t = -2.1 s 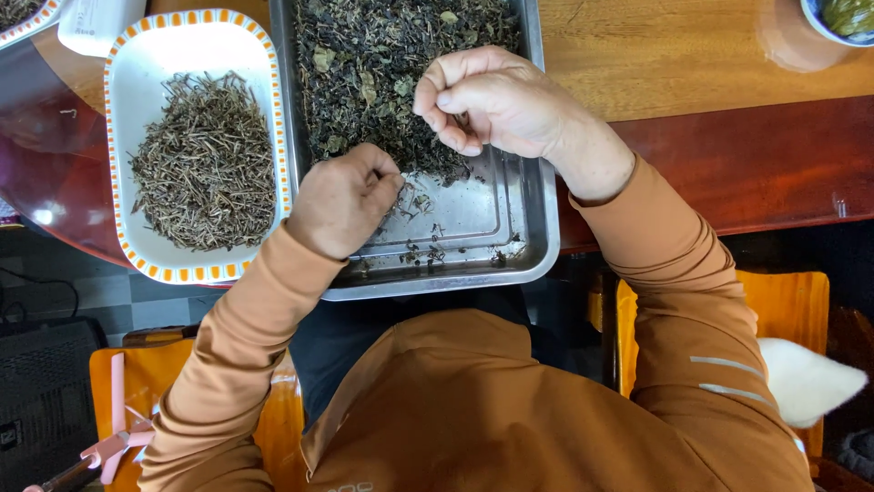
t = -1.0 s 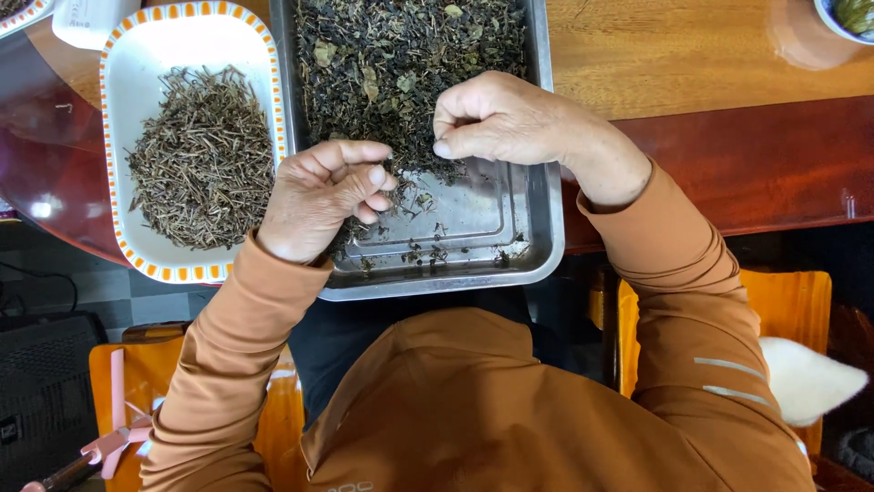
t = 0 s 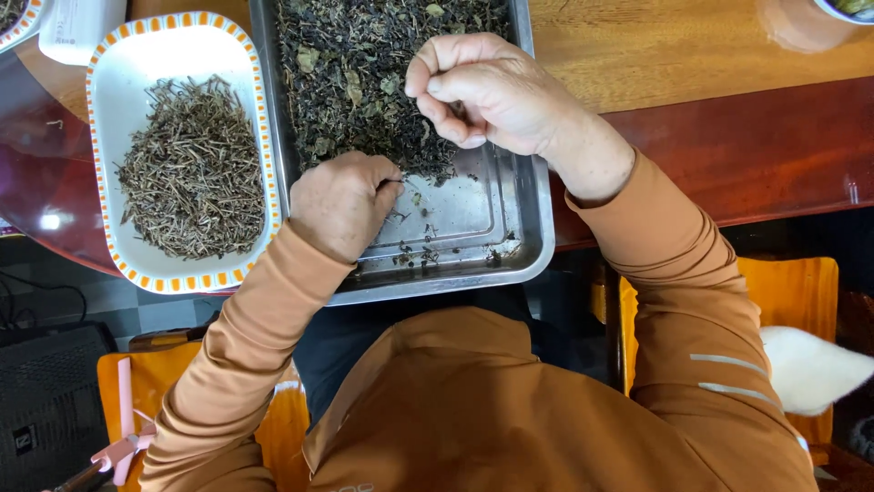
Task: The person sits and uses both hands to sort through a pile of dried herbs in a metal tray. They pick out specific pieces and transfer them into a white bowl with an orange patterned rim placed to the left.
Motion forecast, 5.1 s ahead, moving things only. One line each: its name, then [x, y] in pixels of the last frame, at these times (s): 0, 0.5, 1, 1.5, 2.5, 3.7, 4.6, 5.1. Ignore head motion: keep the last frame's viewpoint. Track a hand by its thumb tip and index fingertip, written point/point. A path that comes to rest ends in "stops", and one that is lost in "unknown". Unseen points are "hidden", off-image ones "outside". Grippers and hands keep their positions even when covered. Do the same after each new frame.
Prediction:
left hand: [396, 185]/[396, 181] [403, 187]/[403, 184] [387, 173]/[390, 173] [305, 179]/[308, 160] [389, 223]/[386, 220] [345, 142]/[354, 143] [357, 88]/[350, 97] [343, 93]/[341, 121]
right hand: [434, 93]/[417, 93] [417, 98]/[417, 104] [426, 155]/[426, 156] [393, 198]/[387, 202] [407, 85]/[395, 64] [411, 68]/[395, 85] [425, 75]/[425, 74] [419, 99]/[422, 99]

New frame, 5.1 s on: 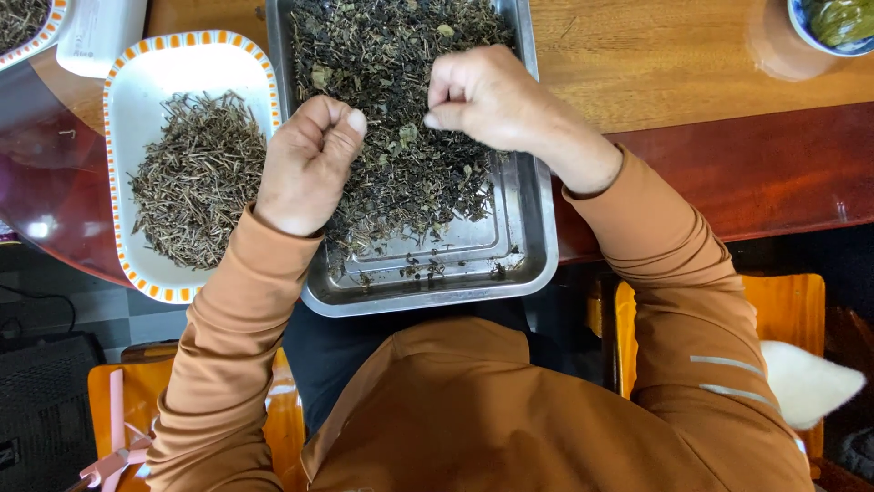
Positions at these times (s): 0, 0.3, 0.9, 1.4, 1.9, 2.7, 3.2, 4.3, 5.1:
left hand: [361, 116]/[358, 142] [360, 128]/[356, 140] [343, 129]/[335, 111] [379, 131]/[386, 123] [372, 138]/[375, 136] [369, 148]/[353, 164] [406, 170]/[401, 160] [384, 176]/[379, 155] [379, 171]/[368, 173]
right hand: [431, 122]/[434, 122] [424, 103]/[432, 99] [432, 144]/[436, 137] [432, 86]/[440, 89] [450, 83]/[436, 90] [421, 103]/[430, 118] [439, 86]/[426, 83] [449, 101]/[419, 101] [445, 101]/[420, 104]

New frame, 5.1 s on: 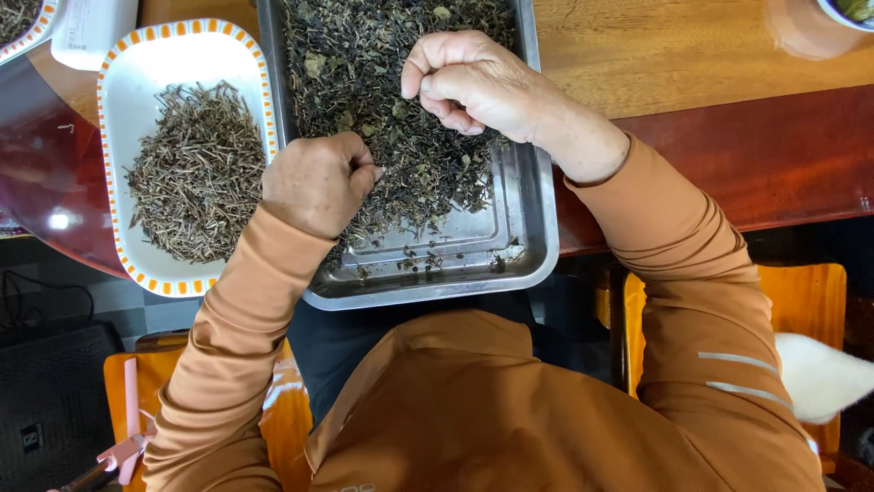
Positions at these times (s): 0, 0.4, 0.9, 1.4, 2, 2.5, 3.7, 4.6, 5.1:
small bunch of dried stems: hidden hidden [295, 202] [236, 208] [76, 182] hidden hidden hidden hidden
left hand: [374, 165]/[362, 168] [360, 147]/[349, 158] [291, 154]/[306, 182] [211, 185]/[218, 181] outside/[6, 57] outside [55, 254]/[50, 230] [297, 323]/[303, 319] [296, 327]/[297, 316]
right hand: [436, 93]/[410, 96] [433, 95]/[412, 114] [414, 148]/[414, 161] [382, 161]/[377, 163] outside/[19, 76] [103, 136]/[180, 106] [514, 200]/[522, 152] [331, 281]/[335, 160] [312, 253]/[275, 159]

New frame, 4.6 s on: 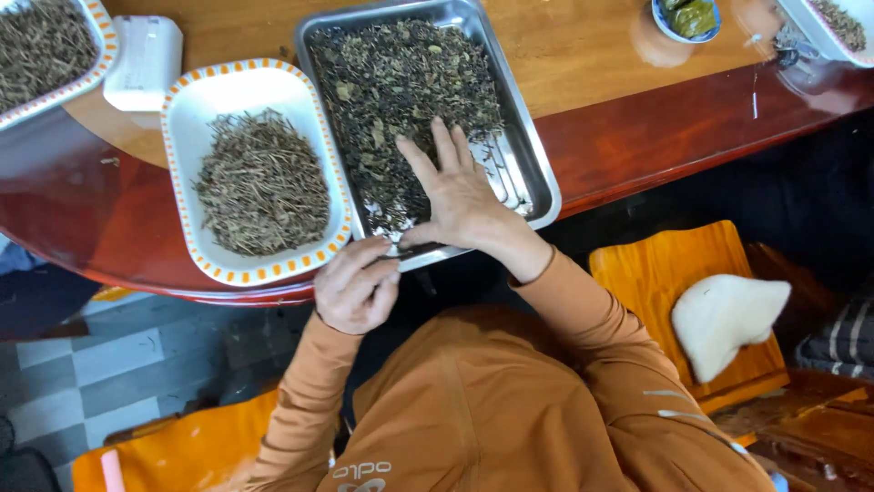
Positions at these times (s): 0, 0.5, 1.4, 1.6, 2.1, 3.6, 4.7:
left hand: [395, 269]/[400, 263] [398, 268]/[396, 261] [420, 271]/[412, 263] [417, 276]/[407, 265] [407, 273]/[399, 267] [305, 252]/[296, 248] [413, 149]/[420, 138]
right hand: [404, 244]/[402, 141] [378, 229]/[354, 146] [374, 195]/[357, 146] [367, 181]/[358, 147] [421, 95]/[415, 84] [519, 109]/[520, 90] [456, 140]/[453, 132]

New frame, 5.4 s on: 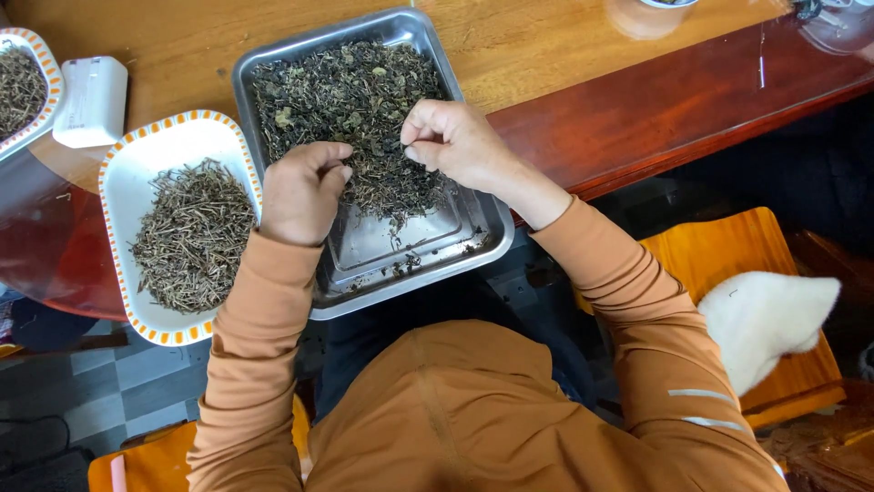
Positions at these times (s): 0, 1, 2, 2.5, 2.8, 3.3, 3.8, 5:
left hand: [344, 166]/[348, 149] [311, 195]/[304, 170] [360, 211]/[360, 201] [363, 210]/[365, 197] [359, 208]/[358, 204] [348, 187]/[340, 194] [307, 178]/[300, 187] [350, 178]/[355, 169]
right hand: [411, 150]/[408, 141] [376, 200]/[374, 208] [395, 197]/[394, 179] [393, 181]/[391, 184] [388, 171]/[387, 165] [403, 199]/[397, 186] [453, 129]/[431, 150] [406, 166]/[406, 167]

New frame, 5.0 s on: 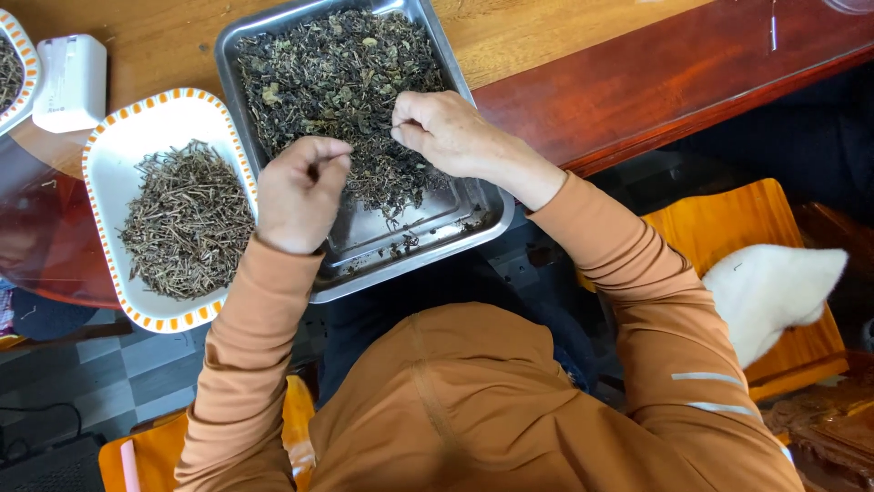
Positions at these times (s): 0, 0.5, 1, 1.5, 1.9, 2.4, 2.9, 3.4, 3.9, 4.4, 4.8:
left hand: [345, 155]/[350, 144] [372, 142]/[375, 133] [347, 155]/[352, 162] [337, 178]/[342, 179] [342, 172]/[341, 180] [349, 174]/[345, 169] [356, 157]/[358, 143] [353, 163]/[358, 161] [345, 152]/[348, 157] [354, 167]/[348, 173] [348, 166]/[344, 171]
right hand: [404, 140]/[403, 141] [404, 142]/[405, 150] [405, 141]/[406, 146] [393, 152]/[393, 152] [384, 127]/[392, 144] [379, 118]/[402, 138] [380, 128]/[372, 137] [394, 87]/[397, 86] [391, 175]/[387, 166] [399, 171]/[410, 173] [404, 124]/[405, 116]

